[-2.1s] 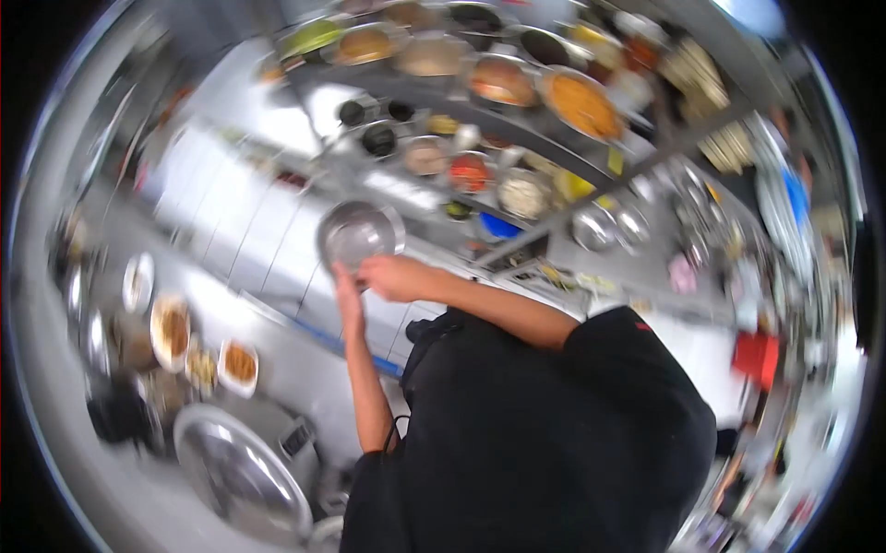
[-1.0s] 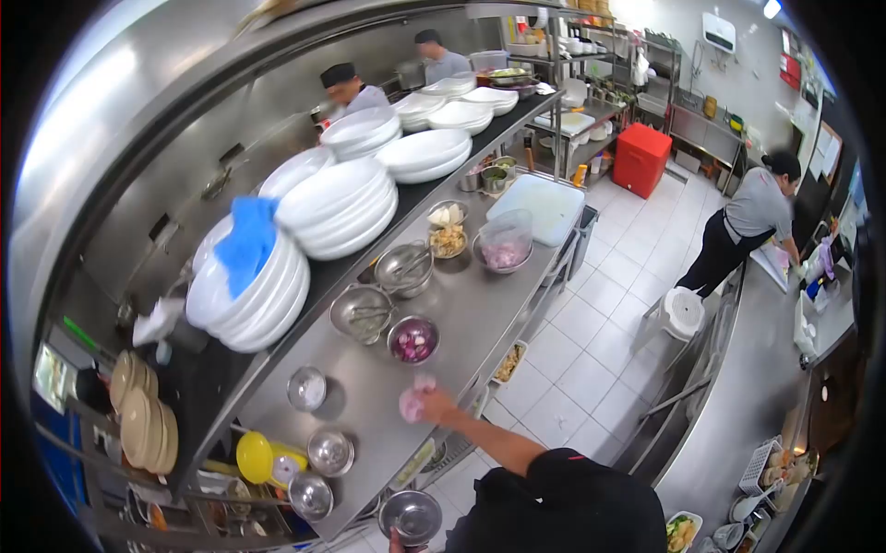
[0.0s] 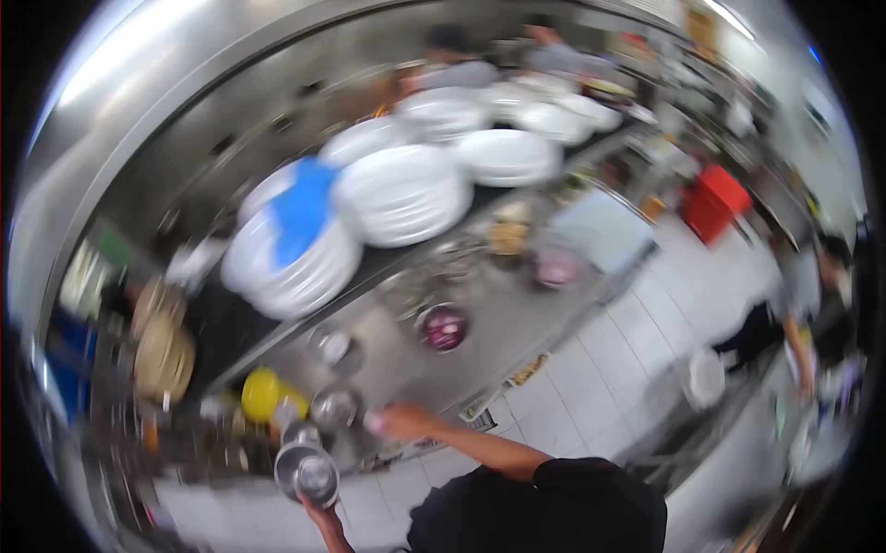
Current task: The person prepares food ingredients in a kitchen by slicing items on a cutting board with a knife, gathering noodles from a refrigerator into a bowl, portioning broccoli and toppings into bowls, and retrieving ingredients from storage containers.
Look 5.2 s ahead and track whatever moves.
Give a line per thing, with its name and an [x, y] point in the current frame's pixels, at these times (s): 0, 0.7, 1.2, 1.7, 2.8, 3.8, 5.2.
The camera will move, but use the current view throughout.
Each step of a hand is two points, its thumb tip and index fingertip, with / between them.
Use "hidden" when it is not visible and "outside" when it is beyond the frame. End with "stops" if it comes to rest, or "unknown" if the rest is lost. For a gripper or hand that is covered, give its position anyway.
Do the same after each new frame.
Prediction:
steel mixing bowl: [306, 474] outside [192, 529] [171, 509] [151, 511] [267, 511] [275, 497]
pink cloth: [378, 420] [372, 400] [372, 400] [372, 400] [372, 400] [381, 390] [390, 417]
handful of carrot slices: hidden hidden hidden [155, 457] [158, 510] [274, 517] [284, 508]
left hand: [297, 493]/[304, 482] outside [197, 542]/[204, 537] [175, 518]/[185, 514] [158, 508]/[171, 503] [260, 520]/[269, 513] [271, 511]/[281, 505]
right hand: [382, 426]/[383, 417] [174, 529]/[172, 527] [153, 456]/[160, 448] [156, 463]/[160, 461] [155, 505]/[157, 502] [372, 419]/[378, 403] [350, 429]/[364, 422]

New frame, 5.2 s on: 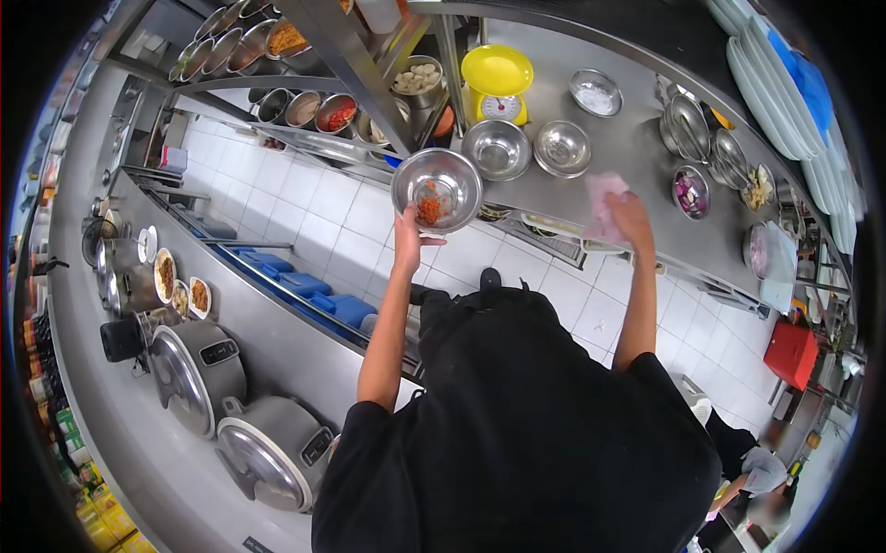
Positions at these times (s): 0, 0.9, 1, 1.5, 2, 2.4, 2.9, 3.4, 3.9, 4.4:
steel mixing bowl: [438, 191] [611, 194] [618, 171] [588, 141] hidden hidden hidden hidden hidden hidden
pink cloth: [606, 207] [650, 198] [650, 198] [650, 198] hidden hidden hidden hidden hidden hidden
handful of carrot slices: [429, 209] [600, 203] [614, 180] hidden hidden hidden hidden hidden hidden hidden
left hand: [412, 205]/[419, 201] [393, 233]/[392, 228] [347, 255]/[343, 240] [249, 271]/[234, 272] [174, 184]/[168, 178] [150, 196]/[150, 198] [132, 179]/[125, 182] [133, 110]/[127, 105] [159, 108]/[161, 109] [176, 76]/[178, 79]
right hand: [609, 196]/[615, 199] [619, 224]/[611, 222] [630, 196]/[620, 194] [469, 200]/[471, 204] [316, 195]/[321, 201] [206, 131]/[207, 130] [168, 111]/[171, 111] [191, 55]/[194, 56] outside outside

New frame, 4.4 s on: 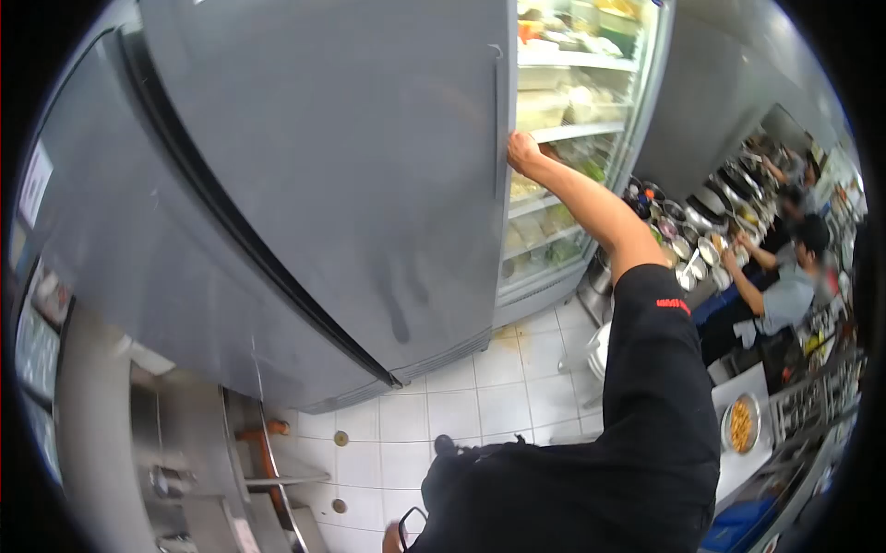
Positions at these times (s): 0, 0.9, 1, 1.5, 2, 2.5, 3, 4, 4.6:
glass refrigerator door: [574, 145] [578, 121] [595, 118] [712, 163] [682, 104] [682, 104] [682, 104] [694, 166] [582, 179]
round plastic-wrapped food container: hidden hidden hidden [534, 13] [534, 13] [522, 16] [579, 14] [565, 293] [561, 433]
left hand: [398, 504]/[398, 505] [495, 155]/[495, 131] [480, 161]/[478, 139] [502, 158]/[504, 140] [496, 164]/[498, 150] [495, 164]/[496, 155] [500, 153]/[487, 146] [561, 284]/[560, 284] [552, 429]/[549, 413]
right hand: [514, 158]/[517, 154] [522, 160]/[515, 153] [556, 181]/[550, 169] [707, 286]/[693, 269] [575, 199]/[574, 200] [521, 9]/outside [578, 16]/[598, 15] [698, 287]/[709, 284] [648, 423]/[641, 415]

